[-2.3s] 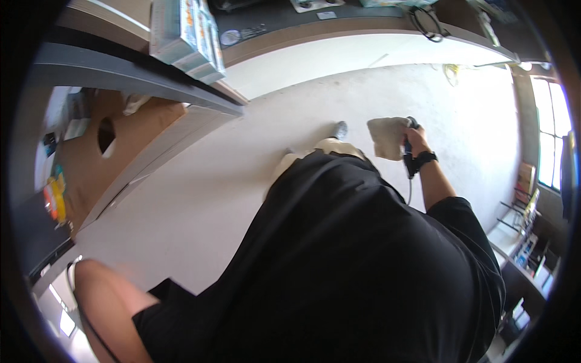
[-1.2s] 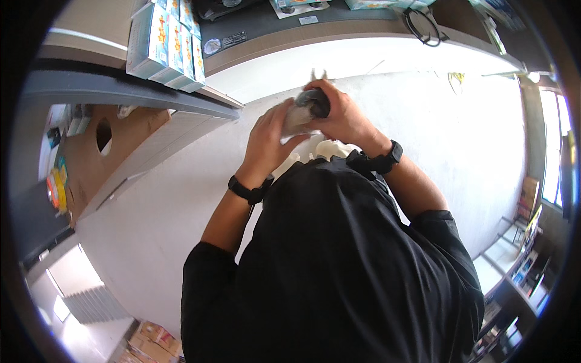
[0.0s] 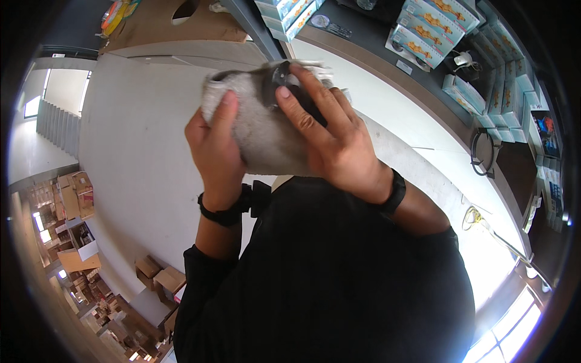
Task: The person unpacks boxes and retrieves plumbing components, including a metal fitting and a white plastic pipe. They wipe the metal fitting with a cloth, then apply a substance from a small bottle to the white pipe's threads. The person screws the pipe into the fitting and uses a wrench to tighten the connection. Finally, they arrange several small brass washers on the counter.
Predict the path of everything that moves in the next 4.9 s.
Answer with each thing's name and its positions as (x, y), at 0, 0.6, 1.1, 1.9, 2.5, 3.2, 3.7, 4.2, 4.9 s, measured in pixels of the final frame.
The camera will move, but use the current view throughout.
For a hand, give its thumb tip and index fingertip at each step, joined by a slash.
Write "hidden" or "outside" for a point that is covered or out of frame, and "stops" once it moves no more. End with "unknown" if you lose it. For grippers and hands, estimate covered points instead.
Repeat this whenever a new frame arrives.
folded beige cloth: (261, 127) (146, 117) (109, 106) (91, 93) (86, 86) (81, 84) (73, 85) (70, 86) (71, 92)
black pipe cutter with blue knob: (292, 91) (150, 108) (109, 104) (94, 85) (81, 81) (76, 74) (74, 77) (70, 83) (70, 85)
left hand: (224, 95)/(235, 91) (112, 124)/(128, 105) (96, 125)/(104, 109) (82, 105)/(86, 102) (81, 94)/(85, 86) (75, 88)/(80, 83) (72, 83)/(75, 79) (68, 85)/(72, 82) (67, 93)/(72, 89)
right hand: (310, 129)/(281, 89) (171, 114)/(141, 112) (122, 107)/(110, 109) (102, 78)/(96, 81) (85, 82)/(80, 81) (76, 75)/(76, 71) (73, 77)/(76, 68) (70, 85)/(70, 81) (72, 86)/(68, 84)

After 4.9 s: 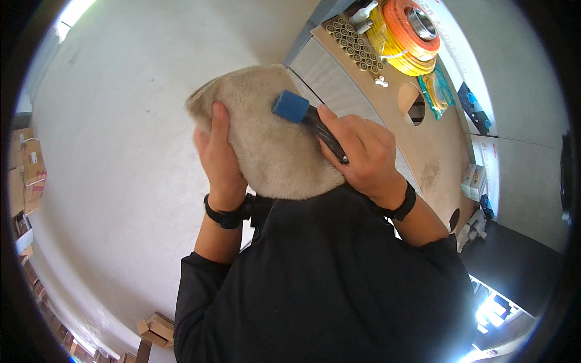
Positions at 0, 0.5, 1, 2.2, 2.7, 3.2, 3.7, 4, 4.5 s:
folded beige cloth: (265, 134) (313, 93) (301, 88) (262, 46) (270, 37) (330, 55) (391, 138) (415, 183) (426, 217)
black pipe cutter with blue knob: (313, 122) (349, 115) (411, 80) hidden hidden (354, 9) stops
left hand: (216, 102)/(240, 93) (308, 111)/(327, 96) (287, 92)/(299, 78) (250, 53)/(260, 40) (258, 47)/(271, 36) (306, 59)/(323, 57) (381, 131)/(393, 128) (402, 172)/(413, 170) (420, 206)/(426, 205)
right hand: (323, 142)/(321, 109) (354, 124)/(351, 112) (411, 87)/(414, 78) (354, 18)/(356, 17) (354, 16)/(361, 7) (341, 86)/(348, 71) (374, 149)/(383, 144) (395, 187)/(403, 186) (411, 223)/(413, 223)

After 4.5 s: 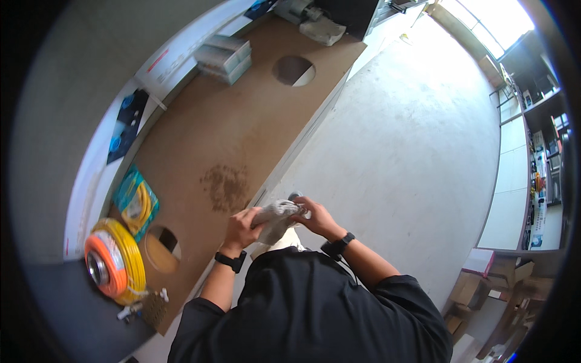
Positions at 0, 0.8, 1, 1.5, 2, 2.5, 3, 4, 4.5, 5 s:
folded beige cloth: (277, 218) (326, 66) (332, 62) stops
clear plastic bag of white parts: (322, 31) (322, 31) (322, 31) (324, 29) (316, 35) (325, 33) (331, 34) (371, 47) (365, 184) (328, 294)
left hand: (265, 223)/(262, 210) (316, 74)/(300, 73) (317, 68)/(308, 63) (320, 41)/(307, 42) (311, 51)/(303, 57) (310, 53)/(305, 56) (314, 54)/(312, 57) (357, 70)/(343, 72) (368, 204)/(351, 207) (337, 301)/(319, 302)
right hand: (295, 216)/(298, 203) (401, 204)/(401, 208) (407, 141)/(408, 143) (342, 40)/(339, 43) (331, 43)/(332, 45) (337, 34)/(339, 40) (344, 35)/(344, 42) (377, 54)/(381, 60) (351, 157)/(352, 162) (307, 264)/(310, 259)

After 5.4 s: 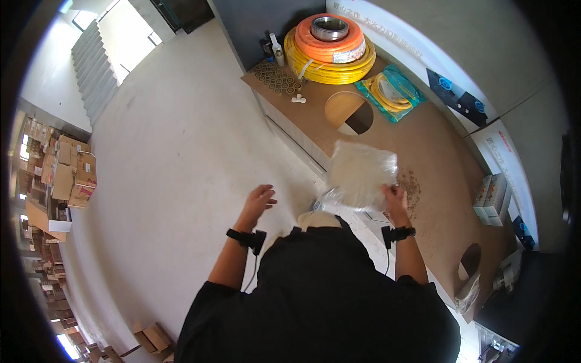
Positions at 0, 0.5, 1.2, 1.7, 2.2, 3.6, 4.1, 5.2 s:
clear plastic bag of white parts: (361, 176) (396, 172) (391, 156) stops
bunch of brass-coloured cylinders: hidden hidden (295, 91) (295, 91) (297, 96) (414, 228) (432, 217) (437, 215)
left hand: (273, 192)/(273, 186) (256, 112)/(258, 99) (269, 91)/(281, 77) unknown
right hand: (382, 187)/(383, 193) (406, 191)/(403, 192) (296, 105)/(305, 96) (291, 100)/(300, 91) (292, 104)/(300, 90) (412, 228)/(418, 221) (429, 219)/(435, 211) (368, 166)/(375, 150)

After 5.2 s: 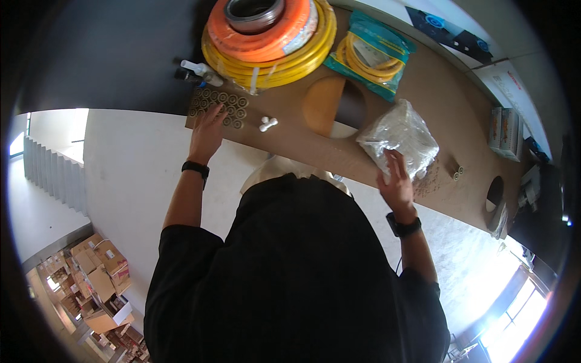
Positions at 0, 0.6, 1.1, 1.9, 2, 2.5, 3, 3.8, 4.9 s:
bunch of brass-coloured cylinders: hidden hidden (243, 120) hidden hidden hidden (240, 123) (243, 127) (403, 200)
bunch of brass-coloured cylinders: hidden hidden (243, 121) (243, 121) (243, 121) (244, 126) (247, 121) (254, 126) (409, 238)
left hand: (219, 129)/(224, 111) (235, 130)/(236, 97) (245, 135)/(246, 100) (243, 134)/(251, 101) (244, 132)/(250, 104) (241, 133)/(248, 121) (236, 138)/(241, 128) (242, 138)/(246, 131) (390, 208)/(397, 204)
right hand: (383, 171)/(386, 151) (232, 134)/(245, 102) (239, 135)/(252, 102) (251, 139)/(255, 106) (249, 140)/(254, 110) (248, 139)/(250, 120) (251, 138)/(248, 126) (253, 141)/(252, 135) (399, 240)/(403, 233)

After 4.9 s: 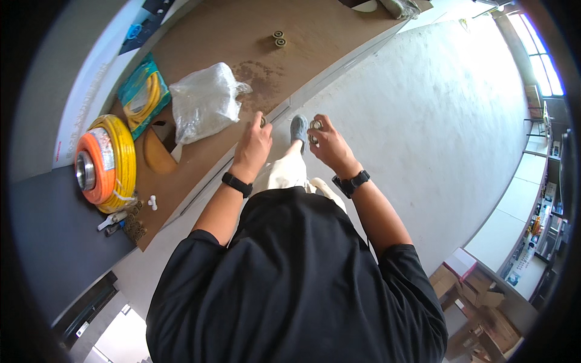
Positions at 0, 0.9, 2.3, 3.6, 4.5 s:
bunch of brass-coloured cylinders: (262, 122) (267, 42) (254, 33) stops
bunch of brass-coloured cylinders: (315, 131) (291, 41) (273, 23) stops
left hand: (269, 138)/(267, 129) (272, 54)/(273, 42) (276, 53)/(265, 32) (209, 234)/(198, 227) (151, 231)/(148, 220)
right hand: (314, 143)/(309, 135) (295, 51)/(284, 31) (299, 37)/(291, 19) (280, 175)/(273, 163) (153, 208)/(145, 210)

